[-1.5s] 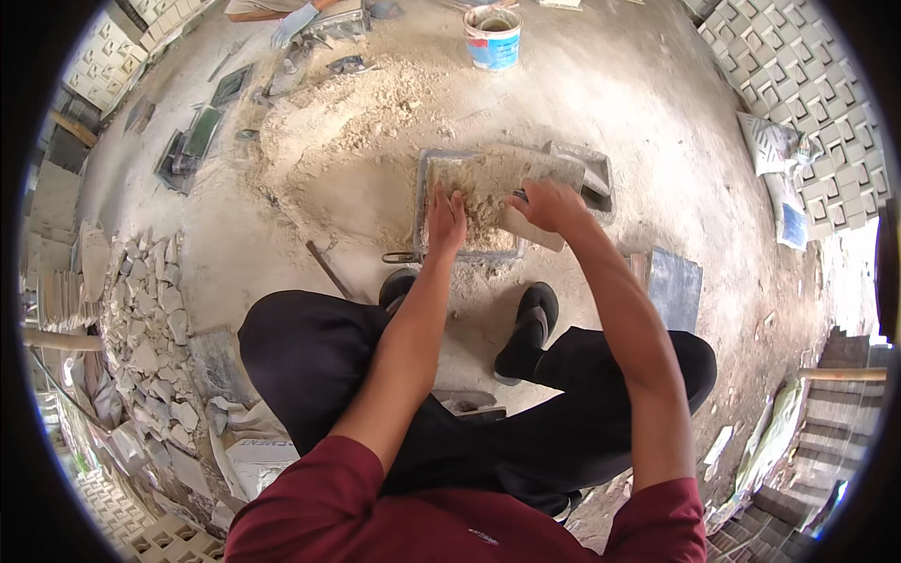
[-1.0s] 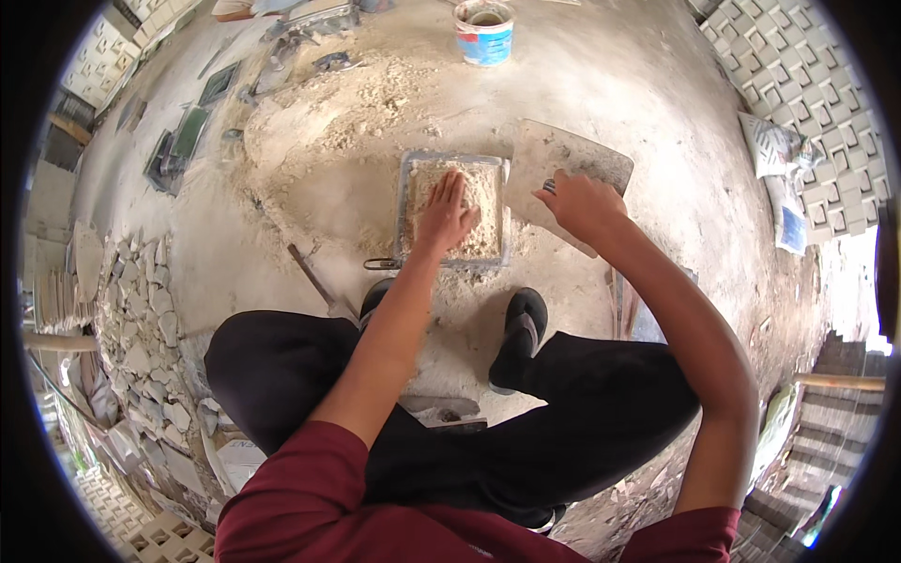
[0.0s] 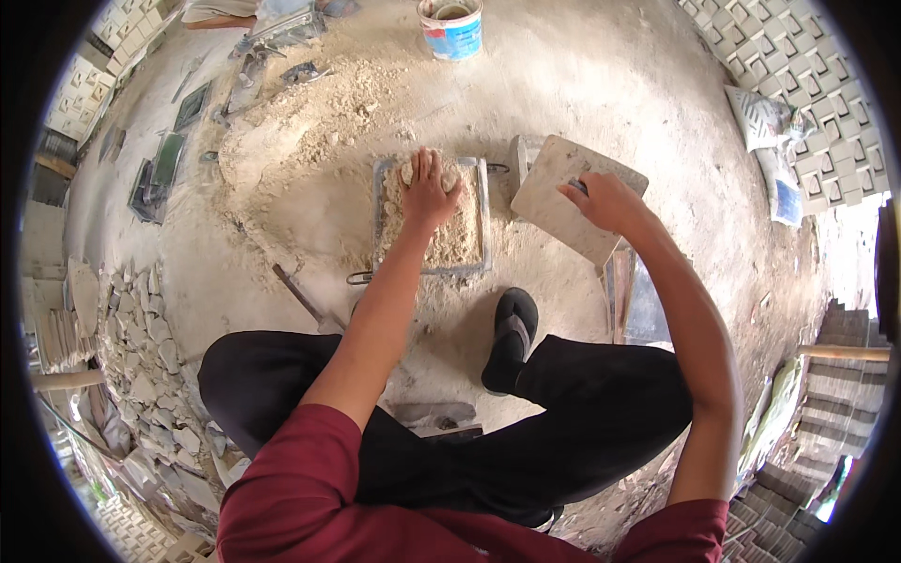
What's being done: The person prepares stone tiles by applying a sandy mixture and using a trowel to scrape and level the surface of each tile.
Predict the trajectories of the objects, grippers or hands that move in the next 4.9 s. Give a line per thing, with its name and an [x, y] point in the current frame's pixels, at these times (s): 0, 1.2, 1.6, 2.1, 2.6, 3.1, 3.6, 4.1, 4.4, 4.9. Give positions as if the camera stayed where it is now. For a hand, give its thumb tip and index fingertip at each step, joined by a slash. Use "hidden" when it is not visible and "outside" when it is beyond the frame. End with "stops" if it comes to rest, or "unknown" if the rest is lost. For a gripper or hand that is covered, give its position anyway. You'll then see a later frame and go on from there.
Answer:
square flat trowel with black handle: [577, 196] [578, 200] [565, 195] [417, 164] [320, 244] [338, 234] [341, 237] [309, 264] [288, 236] [293, 221]
left hand: [463, 182]/[433, 148] [461, 196]/[429, 166] [458, 228]/[447, 196] [337, 238]/[338, 221] [280, 290]/[276, 289] [296, 248]/[285, 252] [296, 244]/[276, 264] [263, 277]/[262, 286] [257, 272]/[251, 276] [251, 238]/[261, 238]
right hand: [563, 188]/[587, 195] [560, 195]/[582, 197] [551, 188]/[571, 191] [406, 134]/[444, 161] [300, 241]/[326, 237] [327, 232]/[349, 230] [327, 233]/[349, 232] [298, 267]/[316, 263] [272, 226]/[289, 227] [288, 217]/[311, 216]

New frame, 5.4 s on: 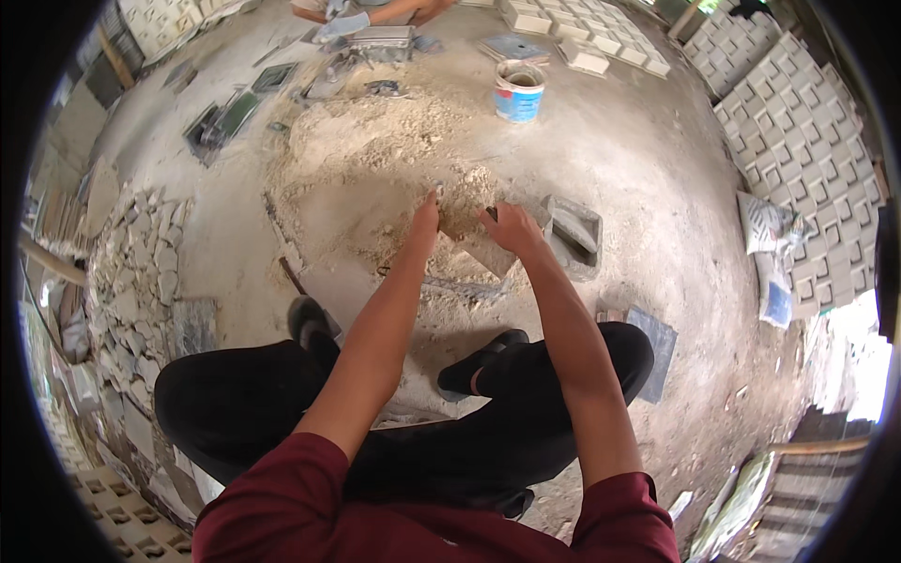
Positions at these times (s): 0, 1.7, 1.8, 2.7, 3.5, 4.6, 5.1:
square flat trowel with black handle: [483, 229] [471, 216] [470, 214] [477, 232] [529, 208] [471, 219] [479, 225]
left hand: [431, 189]/[441, 202] [410, 218]/[428, 221] [410, 218]/[427, 222] [438, 230]/[437, 232] [466, 246]/[451, 220] [391, 244]/[415, 241] [403, 239]/[417, 237]
right hand: [481, 200]/[500, 206] [468, 208]/[479, 222] [468, 206]/[479, 220] [488, 223]/[501, 236] [546, 204]/[536, 225] [473, 208]/[482, 226] [472, 213]/[484, 230]

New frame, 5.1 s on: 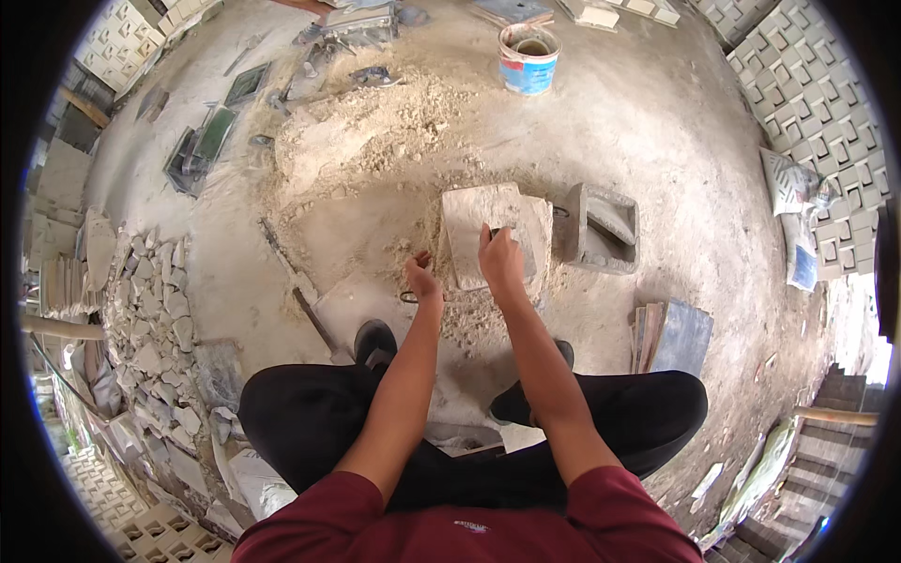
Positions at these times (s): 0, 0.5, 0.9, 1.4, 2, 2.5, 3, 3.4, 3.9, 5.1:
square flat trowel with black handle: [487, 235] [551, 229] [579, 202] [485, 232] [472, 247] [514, 241] [515, 229] [476, 225] [451, 224] [483, 260]
left hand: [404, 256]/[418, 248] [501, 252]/[488, 221] [488, 247]/[477, 218] [388, 255]/[418, 246] [370, 263]/[394, 252] [430, 246]/[431, 244] [434, 249]/[430, 237] [399, 253]/[395, 241] [354, 240]/[356, 240] [393, 260]/[417, 247]
right hand: [477, 225]/[493, 238] [564, 228]/[552, 253] [581, 213]/[575, 231] [483, 229]/[493, 242] [472, 248]/[482, 259] [518, 250]/[524, 263] [509, 224]/[518, 237] [474, 223]/[485, 234] [454, 232]/[466, 241] [483, 265]/[494, 277]

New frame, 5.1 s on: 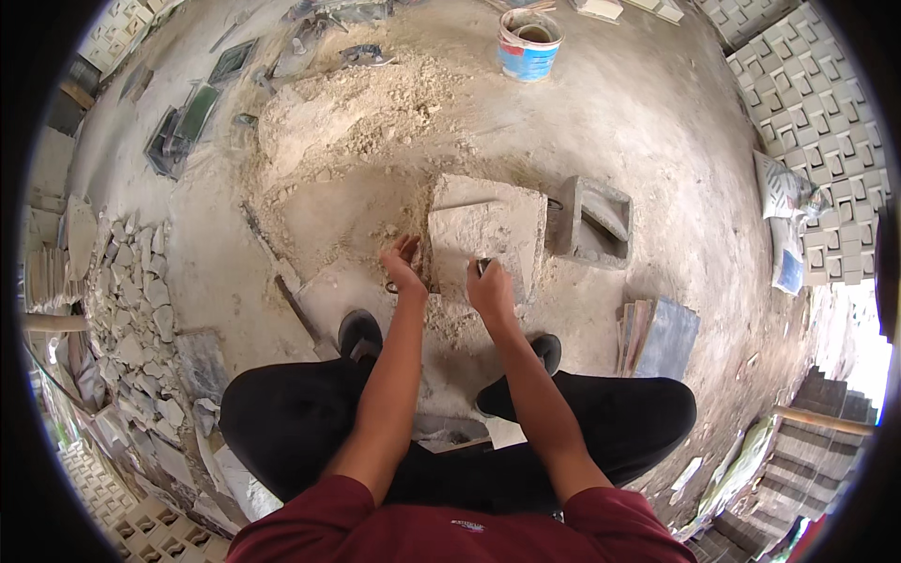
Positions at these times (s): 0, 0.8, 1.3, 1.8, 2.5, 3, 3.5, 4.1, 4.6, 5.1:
square flat trowel with black handle: [474, 251] [461, 215] [486, 237] [460, 256] [439, 249] [462, 246] [514, 181] [465, 183] [492, 263] [497, 207]
left hand: [379, 247]/[405, 233] [381, 249]/[410, 236] [402, 234]/[413, 251] [379, 244]/[399, 243] [370, 233]/[399, 228] [398, 234]/[406, 235] [411, 232]/[412, 235] [416, 189]/[408, 174] [474, 260]/[467, 227] [478, 201]/[470, 169]
right hand: [474, 256]/[485, 267] [450, 214]/[458, 226] [492, 237]/[500, 250] [469, 261]/[477, 274] [438, 257]/[447, 270] [464, 251]/[473, 259] [509, 181]/[514, 194] [461, 183]/[468, 193] [485, 269]/[501, 283] [492, 198]/[507, 210]

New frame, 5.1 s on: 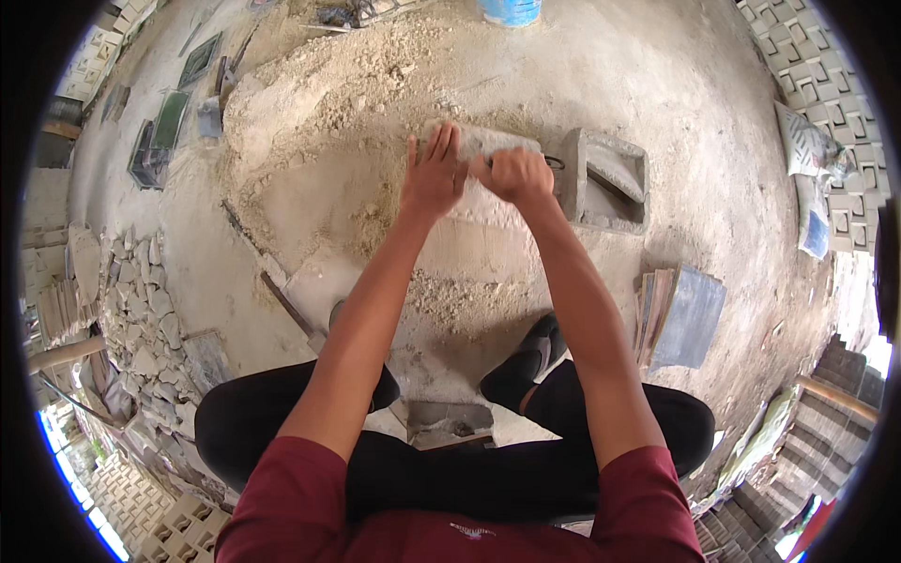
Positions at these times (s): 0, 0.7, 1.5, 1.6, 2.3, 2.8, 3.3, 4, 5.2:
square flat trowel with black handle: [486, 175] [452, 174] [498, 186] [496, 183] [462, 177] [488, 229] [490, 230] [383, 233] [336, 285]
left hand: [463, 170]/[451, 134] [429, 170]/[416, 132] [480, 176]/[467, 139] [477, 173]/[465, 137] [438, 164]/[424, 130] [478, 197]/[465, 160] [476, 205]/[467, 167] [327, 251]/[303, 230] [301, 296]/[312, 288]
right hand: [476, 165]/[498, 177] [437, 164]/[461, 179] [492, 178]/[511, 186] [489, 174]/[508, 186] [447, 166]/[471, 177] [482, 211]/[501, 225] [478, 213]/[500, 228] [358, 237]/[393, 244] [323, 280]/[342, 298]

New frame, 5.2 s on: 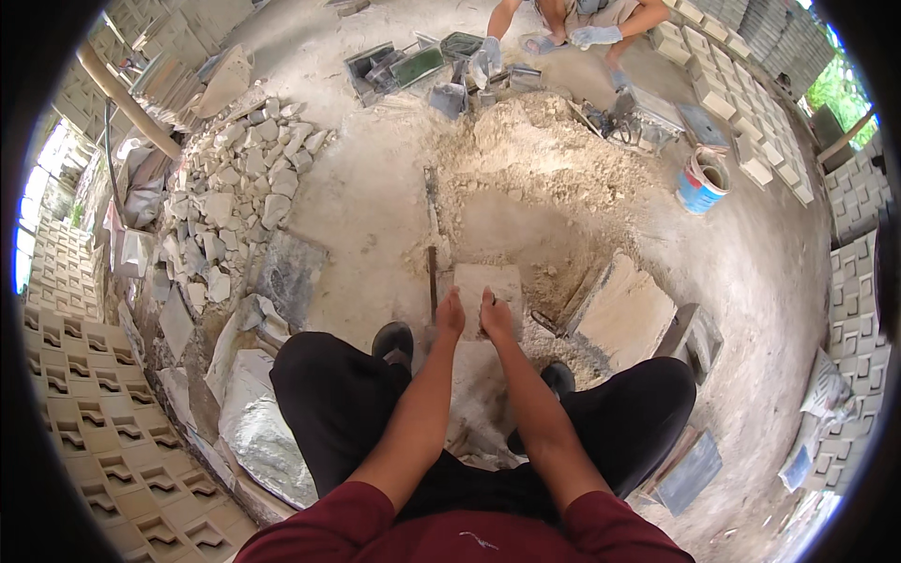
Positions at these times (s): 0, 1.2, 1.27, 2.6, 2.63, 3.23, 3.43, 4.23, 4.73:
square flat trowel with black handle: [487, 300] [518, 206] [517, 204] [664, 339] [661, 339] [691, 340] [672, 304] [649, 313] [629, 320]
left hand: [453, 285]/[455, 286] [494, 198]/[489, 199] [491, 195]/[487, 197] [612, 266]/[613, 277] [615, 271]/[613, 281] [633, 335]/[638, 306] [596, 282]/[592, 257] [587, 295]/[583, 284] [592, 283]/[588, 269]
right hand: [484, 288]/[480, 312] [514, 186]/[514, 207] [513, 183]/[514, 205] [663, 320]/[668, 342] [664, 324]/[670, 345] [684, 315]/[690, 331] [679, 287]/[676, 307] [656, 300]/[652, 315] [632, 316]/[632, 330]

